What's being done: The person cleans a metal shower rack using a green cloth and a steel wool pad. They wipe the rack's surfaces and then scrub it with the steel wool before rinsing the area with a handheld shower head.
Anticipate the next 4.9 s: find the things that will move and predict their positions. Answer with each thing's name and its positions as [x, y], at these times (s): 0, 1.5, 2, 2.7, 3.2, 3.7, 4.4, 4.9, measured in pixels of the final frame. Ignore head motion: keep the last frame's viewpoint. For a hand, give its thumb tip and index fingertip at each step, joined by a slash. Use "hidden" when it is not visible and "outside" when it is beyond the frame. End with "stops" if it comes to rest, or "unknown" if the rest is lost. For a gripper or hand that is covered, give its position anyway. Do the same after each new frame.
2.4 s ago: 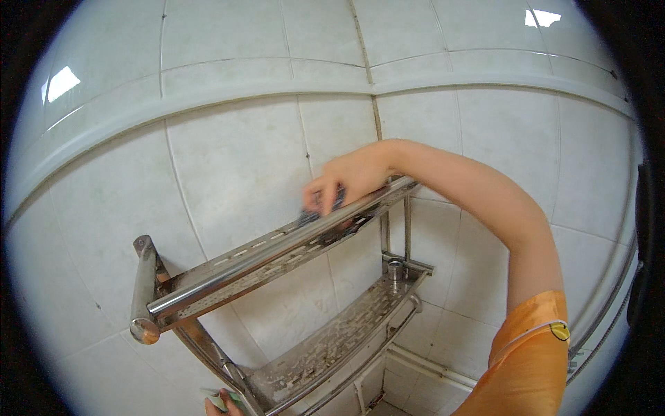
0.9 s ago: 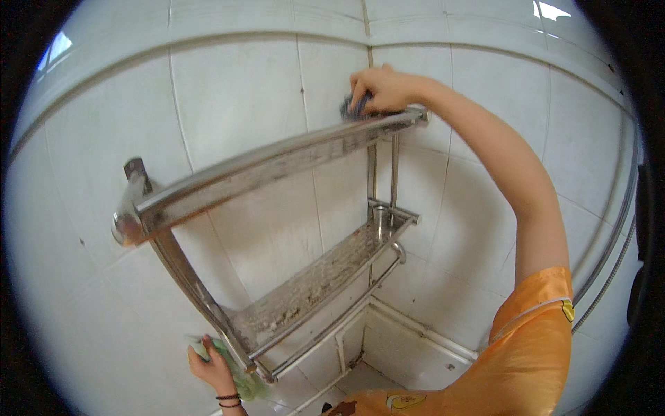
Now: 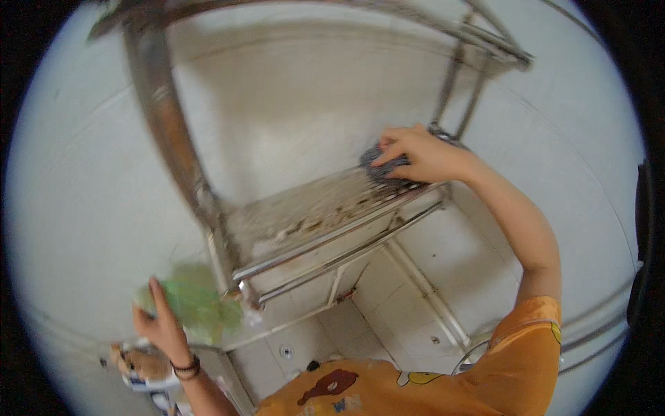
steel wool pad: [384, 166] [396, 172] [394, 162] [283, 213] [318, 192] [314, 195] [264, 225] [283, 206]
green cloth: [195, 302] [222, 330] [241, 350] [242, 356] stops
left hand: [152, 283]/[155, 283] [193, 331]/[201, 332] [208, 342]/[216, 348] [208, 355]/[217, 359] [206, 359]/[212, 365] stops
right hand: [394, 178]/[381, 167] [232, 371]/[240, 364] [403, 160]/[398, 139] [306, 224]/[276, 218] [337, 204]/[313, 197] [330, 205]/[305, 201] [286, 233]/[260, 230] [304, 213]/[283, 208]

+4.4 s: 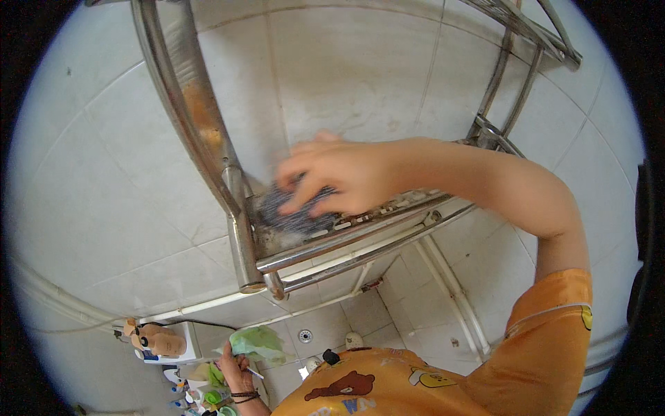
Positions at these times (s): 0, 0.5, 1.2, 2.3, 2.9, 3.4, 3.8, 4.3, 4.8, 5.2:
steel wool pad: [295, 210] [317, 191] [290, 211] [349, 208] [417, 186] [377, 201] [335, 215] [366, 198] [363, 198] [376, 198]
green cloth: [257, 343] [255, 343] [255, 344] [256, 344] [260, 342] [261, 345] [257, 346] [258, 345] [253, 333] [254, 323]
left hand: [226, 342]/[232, 344] [225, 344]/[231, 345] [225, 345]/[230, 346] [226, 348]/[232, 350] [229, 347]/[234, 348] [231, 348]/[237, 349] [230, 351]/[235, 353] [230, 350]/[235, 350] [225, 334]/[230, 335] [226, 323]/[233, 326]
right hand: [318, 220]/[290, 216] [340, 201]/[316, 193] [313, 216]/[284, 214] [383, 216]/[353, 232] [446, 194]/[423, 207] [409, 205]/[388, 224] [369, 221]/[345, 235] [396, 207]/[374, 215] [381, 205]/[358, 210] [389, 207]/[373, 200]

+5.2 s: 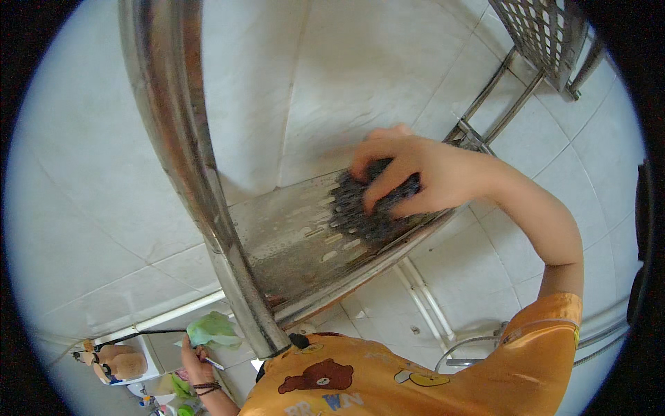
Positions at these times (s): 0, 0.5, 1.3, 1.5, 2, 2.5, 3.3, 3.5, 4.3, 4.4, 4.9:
steel wool pad: [371, 204] [387, 196] [384, 197] [337, 215] [344, 208] [381, 201] [440, 176] [425, 191] [406, 183] [450, 169] [427, 172]
green cloth: [213, 331] [212, 328] [213, 323] [201, 326] [191, 327] [192, 331] [204, 330] [208, 328] [199, 316] [200, 317] [221, 329]
left hand: [184, 335]/[192, 337] [187, 331]/[192, 330] [186, 326]/[192, 325] [186, 329]/[191, 327] [184, 326]/[189, 325] [183, 329]/[190, 328] [186, 331]/[193, 332] [183, 329]/[190, 325] [184, 314]/[191, 314] stops
right hand: [394, 217]/[377, 209] [407, 216]/[387, 207] [405, 219]/[388, 207] [360, 229]/[338, 219] [357, 227]/[332, 215] [396, 216]/[375, 202] [454, 200]/[437, 191] [441, 217]/[420, 207] [417, 200]/[401, 191] [455, 186]/[443, 176] [430, 186]/[413, 173]

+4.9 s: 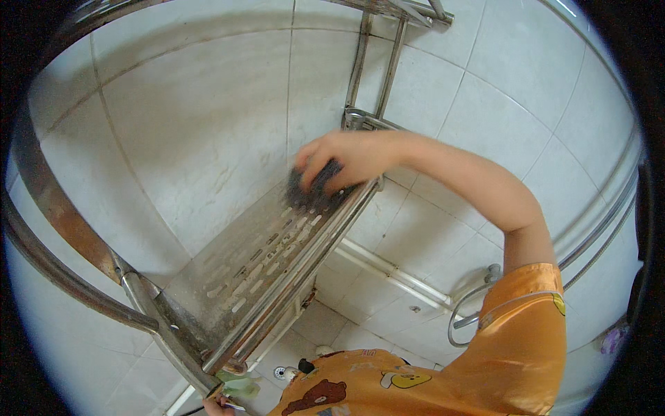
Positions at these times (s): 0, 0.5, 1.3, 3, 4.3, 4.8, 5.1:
steel wool pad: [313, 185] [322, 176] [333, 163] [301, 197] [388, 121] [338, 153] [331, 158]
left hand: [202, 387]/[207, 384] [202, 381]/[209, 380] [204, 380]/[210, 383] [212, 384]/[217, 382] [212, 391]/[218, 385] [214, 390]/[219, 388] [219, 390]/[221, 384]
right hand: [330, 192]/[310, 188] [335, 186]/[322, 181] [475, 173]/[464, 120] [314, 206]/[300, 197] [392, 120]/[381, 115] [356, 156]/[348, 150] [353, 156]/[334, 155]

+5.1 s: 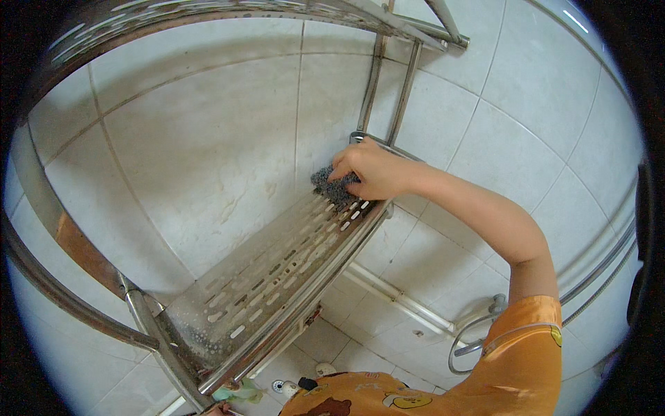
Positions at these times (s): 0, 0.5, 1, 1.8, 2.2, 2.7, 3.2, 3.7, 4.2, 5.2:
steel wool pad: [336, 185] [349, 174] [346, 176] [377, 176] [392, 168] [348, 212] [355, 231] [369, 225] [335, 238] [415, 215]
green cloth: [238, 392] [242, 393] [241, 396] [244, 398] [229, 401] [211, 404] [230, 393] [228, 399] [233, 409] [241, 415]
left hand: [214, 397]/[217, 391] [213, 397]/[217, 391] [217, 401]/[215, 392] [207, 399]/[215, 397] [225, 410]/[220, 400] [207, 404]/[212, 401] [201, 400]/[208, 400] [200, 408]/[205, 406] outside/[209, 415] outside
right hand: [360, 182]/[341, 179] [369, 177]/[350, 175] [367, 179]/[348, 179] [392, 182]/[382, 179] [399, 167]/[397, 164] [358, 221]/[362, 208] [329, 242]/[344, 224] [321, 242]/[326, 223] [296, 258]/[295, 239] [396, 181]/[394, 169]

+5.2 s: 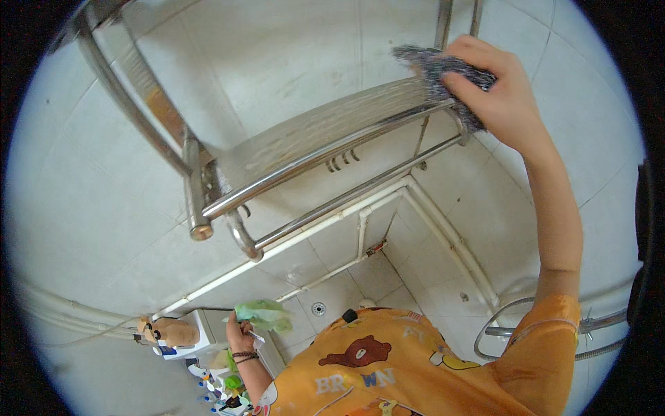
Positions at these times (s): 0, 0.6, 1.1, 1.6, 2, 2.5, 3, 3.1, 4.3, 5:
steel wool pad: [449, 81] [461, 183] [439, 263] [408, 303] [405, 307] [411, 298] hidden hidden hidden [374, 284]
green cloth: [264, 316] [237, 331] [255, 338] [272, 337] [287, 337] hidden hidden hidden hidden hidden
left hand: [233, 310]/[238, 312] [221, 322]/[224, 330] [244, 333]/[245, 338] [261, 334]/[257, 336] [286, 318]/[285, 316] [399, 311]/[402, 298] [396, 297]/[401, 289] [391, 297]/[396, 287] [373, 309]/[372, 293] [364, 295]/[361, 288]
right hand: [452, 76]/[453, 68] [474, 175]/[468, 159] [447, 262]/[450, 241] [419, 300]/[413, 290] [432, 303]/[414, 292] [453, 327]/[466, 299] unknown

